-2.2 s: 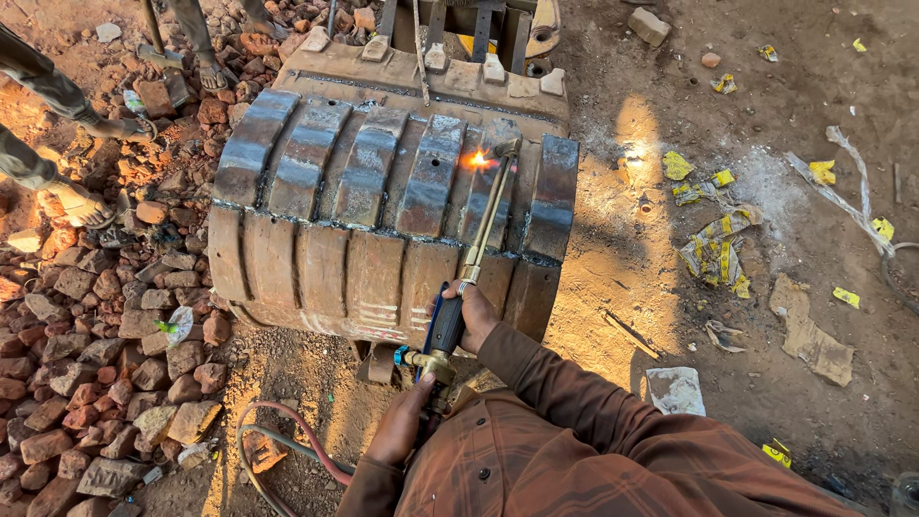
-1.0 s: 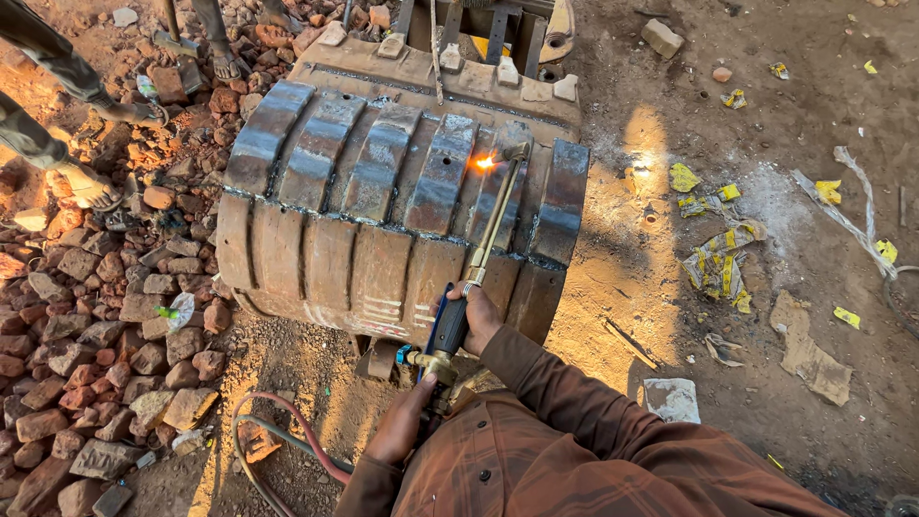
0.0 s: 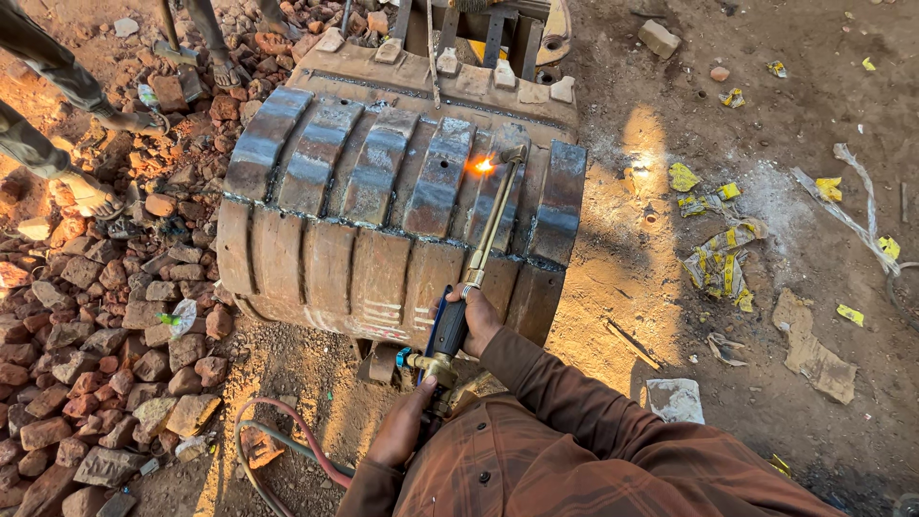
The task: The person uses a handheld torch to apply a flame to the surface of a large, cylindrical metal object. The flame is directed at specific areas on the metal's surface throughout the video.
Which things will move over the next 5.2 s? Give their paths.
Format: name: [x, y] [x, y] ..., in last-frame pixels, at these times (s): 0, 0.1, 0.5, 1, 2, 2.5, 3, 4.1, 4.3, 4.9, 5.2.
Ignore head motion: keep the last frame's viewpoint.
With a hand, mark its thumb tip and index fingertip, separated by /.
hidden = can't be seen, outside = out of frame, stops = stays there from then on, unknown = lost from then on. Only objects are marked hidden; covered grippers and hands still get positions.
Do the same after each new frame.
brass gas cutting torch: [472, 276] [473, 275] [471, 275] [476, 274] [484, 282] [492, 285] [505, 281] stops
left hand: [428, 376]/[447, 403] [430, 376]/[447, 403] [426, 374]/[441, 409] [428, 373]/[444, 406] [433, 378]/[440, 417] [438, 383]/[445, 425] [457, 293]/[442, 298] [512, 298]/[478, 289] stops
right hand: [451, 295]/[446, 296] [450, 294]/[444, 297] [448, 295]/[446, 294] [453, 292]/[446, 294] [461, 297]/[450, 302] [469, 301]/[451, 305] [481, 290]/[470, 295] [483, 280]/[471, 285] [480, 284]/[463, 286] [478, 282]/[461, 285] [480, 282]/[471, 285]

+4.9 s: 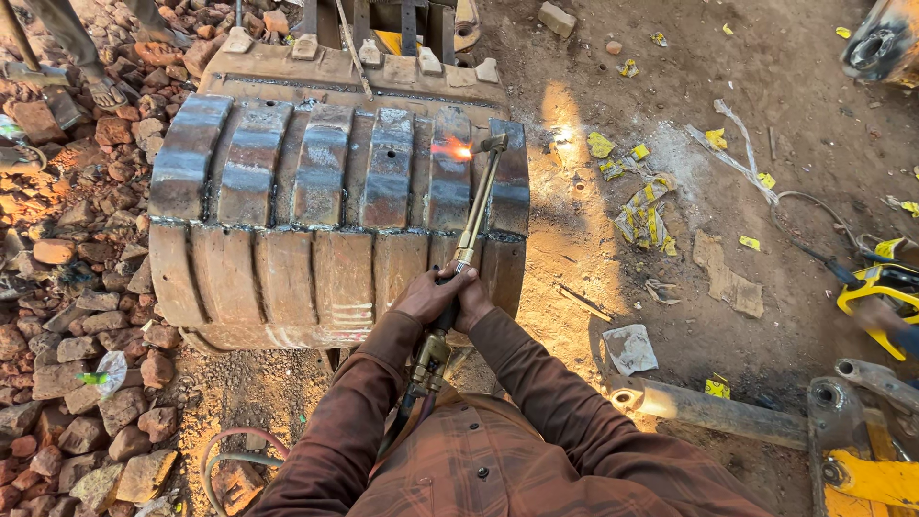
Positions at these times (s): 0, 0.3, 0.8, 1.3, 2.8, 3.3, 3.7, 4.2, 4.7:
brass gas cutting torch: [462, 258] [463, 259] [459, 255] [449, 253] [444, 253] [451, 255] [455, 256] stops
left hand: [475, 272]/[441, 279] [475, 273]/[443, 278] [470, 270]/[438, 277] [462, 267]/[431, 271] [454, 270]/[422, 274] [460, 272]/[429, 275] [464, 273]/[432, 278] stops
right hand: [444, 267]/[427, 273] [445, 266]/[437, 271] [442, 262]/[436, 270] [430, 259]/[415, 269] [423, 262]/[414, 269] [434, 257]/[427, 267] [437, 259]/[432, 270] stops

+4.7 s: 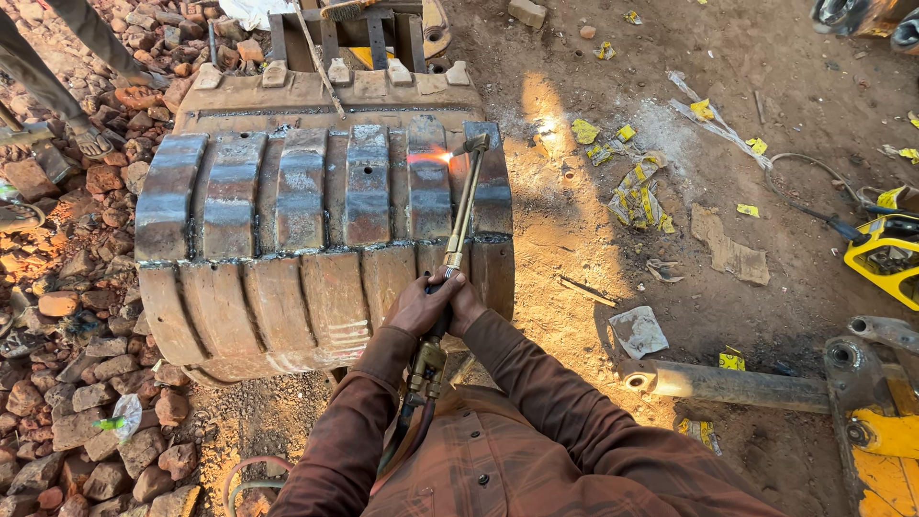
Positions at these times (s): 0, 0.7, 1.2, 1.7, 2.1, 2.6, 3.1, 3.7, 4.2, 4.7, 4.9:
brass gas cutting torch: [451, 261] [451, 259] [450, 264] [449, 267] [447, 264] [444, 264] [437, 265] [426, 263] [425, 263] [432, 264] [435, 264]
left hand: [463, 276]/[432, 282] [463, 272]/[435, 280] [461, 280]/[434, 288] [458, 284]/[429, 291] [455, 280]/[426, 288] [454, 280]/[424, 285] [446, 281]/[417, 287] [437, 280]/[410, 288] [435, 279]/[409, 289] [440, 281]/[414, 290] [444, 282]/[418, 290]
right hand: [433, 266]/[429, 277] [429, 269]/[424, 276] [430, 272]/[426, 281] [431, 274]/[425, 285] [426, 272]/[422, 281] [424, 272]/[419, 281] [416, 276]/[411, 284] [409, 275]/[406, 284] [405, 275]/[401, 284] [412, 274]/[410, 284] [416, 274]/[414, 284]

